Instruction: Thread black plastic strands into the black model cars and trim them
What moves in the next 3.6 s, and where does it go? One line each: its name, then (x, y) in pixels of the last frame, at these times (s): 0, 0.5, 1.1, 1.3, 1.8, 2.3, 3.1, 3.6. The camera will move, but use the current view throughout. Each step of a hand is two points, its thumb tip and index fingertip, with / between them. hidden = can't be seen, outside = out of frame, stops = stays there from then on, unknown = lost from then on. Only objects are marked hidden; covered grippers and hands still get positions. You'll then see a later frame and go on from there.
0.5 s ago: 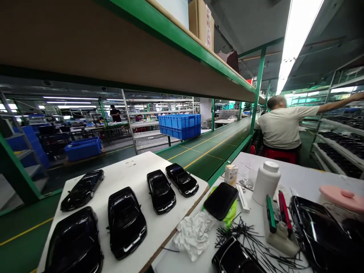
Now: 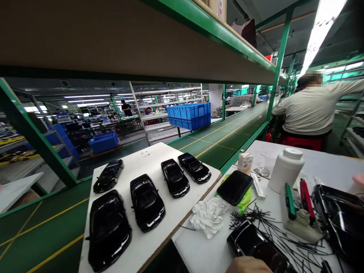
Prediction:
black model car with open doors: (263, 255) outside outside outside outside outside outside outside

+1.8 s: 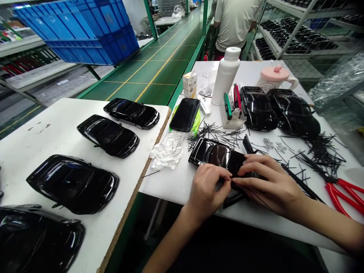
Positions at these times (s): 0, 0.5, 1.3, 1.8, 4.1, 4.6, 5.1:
black model car with open doors: (229, 162) (230, 164) (231, 163) (238, 169) (244, 170) (245, 171) (236, 165)
red-handled scissors: (333, 184) (333, 184) (333, 184) (333, 184) (266, 192) (303, 189) (344, 186)
black plastic strand: (232, 179) (232, 185) (232, 182) (238, 186) (235, 173) (236, 174) (230, 170)
left hand: (228, 178)/(229, 183) (226, 175)/(221, 164) (222, 176)/(220, 164) (233, 186)/(236, 186) (229, 173)/(215, 183) (230, 174)/(214, 182) (223, 168)/(213, 177)
right hand: (242, 182)/(234, 183) (240, 184)/(236, 187) (245, 181)/(246, 191) (244, 185)/(237, 190) (278, 207)/(269, 189) unknown

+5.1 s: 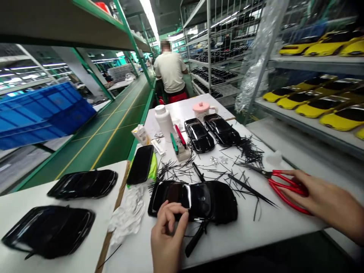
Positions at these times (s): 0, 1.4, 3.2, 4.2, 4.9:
black model car with open doors: (193, 202) (185, 207) (192, 203) (198, 206) (193, 203)
small translucent glue bottle: (275, 159) (215, 241) (270, 149) hidden (269, 164)
black tweezers: (253, 191) (253, 191) (253, 191) hidden (222, 200)
black plastic strand: (189, 211) (184, 226) (181, 221) (192, 215) (192, 216)
left hand: (182, 213)/(176, 228) (178, 227)/(169, 252) (174, 224)/(167, 244) (185, 218)/(179, 238) (186, 219)/(178, 237)
right hand: (282, 186)/(286, 182) (200, 233)/(198, 235) (264, 154)/(266, 143) unknown

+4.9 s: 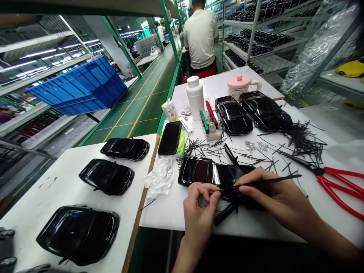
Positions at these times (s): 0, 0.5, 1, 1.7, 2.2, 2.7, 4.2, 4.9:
black tweezers: (264, 181) (264, 181) (256, 195) (258, 206) (258, 204) (254, 209) (254, 199) (257, 196)
left hand: (214, 191)/(206, 203) (214, 192)/(207, 205) (210, 190)/(205, 191) (212, 190)/(204, 191) unknown
right hand: (239, 186)/(237, 187) (240, 186)/(238, 188) (238, 199)/(238, 203) (236, 202)/(234, 205) (235, 200)/(234, 204) (232, 201)/(231, 207) (230, 196)/(230, 201) (233, 193)/(236, 202)

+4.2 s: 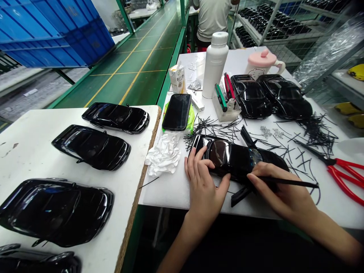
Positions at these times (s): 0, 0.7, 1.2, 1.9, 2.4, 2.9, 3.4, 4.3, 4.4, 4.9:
black model car with open doors: (236, 159) (237, 160) (238, 159) (243, 164) (240, 166) (241, 167) (239, 166) stops
black tweezers: (284, 181) (289, 178) (279, 183) outside (311, 150) stops
thin metal needle tool: hidden hidden hidden hidden (226, 102) (264, 84) (267, 153) (265, 110) (249, 91) hidden
left hand: (223, 173)/(216, 171) (223, 173)/(216, 172) (223, 173)/(216, 172) (219, 172)/(214, 172) (213, 174)/(212, 172) (215, 174)/(212, 157) (220, 174)/(213, 152) (234, 203)/(219, 160) (228, 193)/(215, 159) (203, 179)/(192, 162)
right hand: (249, 178)/(251, 183) (255, 174)/(259, 183) (248, 177)/(253, 185) (321, 136)/(318, 143) (226, 106)/(226, 102) (279, 56)/(273, 74) (273, 156)/(278, 165) (274, 109)/(278, 117) (256, 89)/(258, 97) (244, 124)/(239, 112)

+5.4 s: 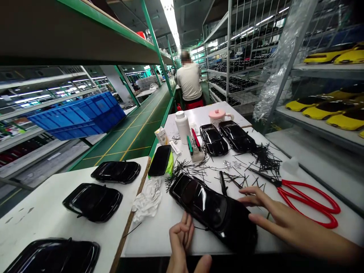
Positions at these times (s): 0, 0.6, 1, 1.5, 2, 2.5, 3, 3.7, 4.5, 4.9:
black model car with open doors: (213, 211) (199, 197) (197, 207) (191, 207) (192, 210) (197, 202) (196, 205) (195, 205) (192, 206) (191, 204)
black tweezers: (263, 175) (263, 175) (235, 171) (236, 189) (232, 187) (233, 188) (236, 188) (246, 170) (245, 189) (245, 189)
black plastic strand: hidden hidden (211, 201) (211, 201) (206, 197) (206, 202) (211, 196) (216, 193) (216, 202) (216, 202)
right hand: (247, 216)/(237, 196) (238, 205)/(234, 207) (238, 180)/(243, 183) (222, 192)/(215, 189) (219, 192)/(214, 190) (223, 198)/(219, 196) (226, 196)/(222, 196) (248, 180)/(256, 187) (226, 173)/(227, 171) (224, 171)/(228, 172)

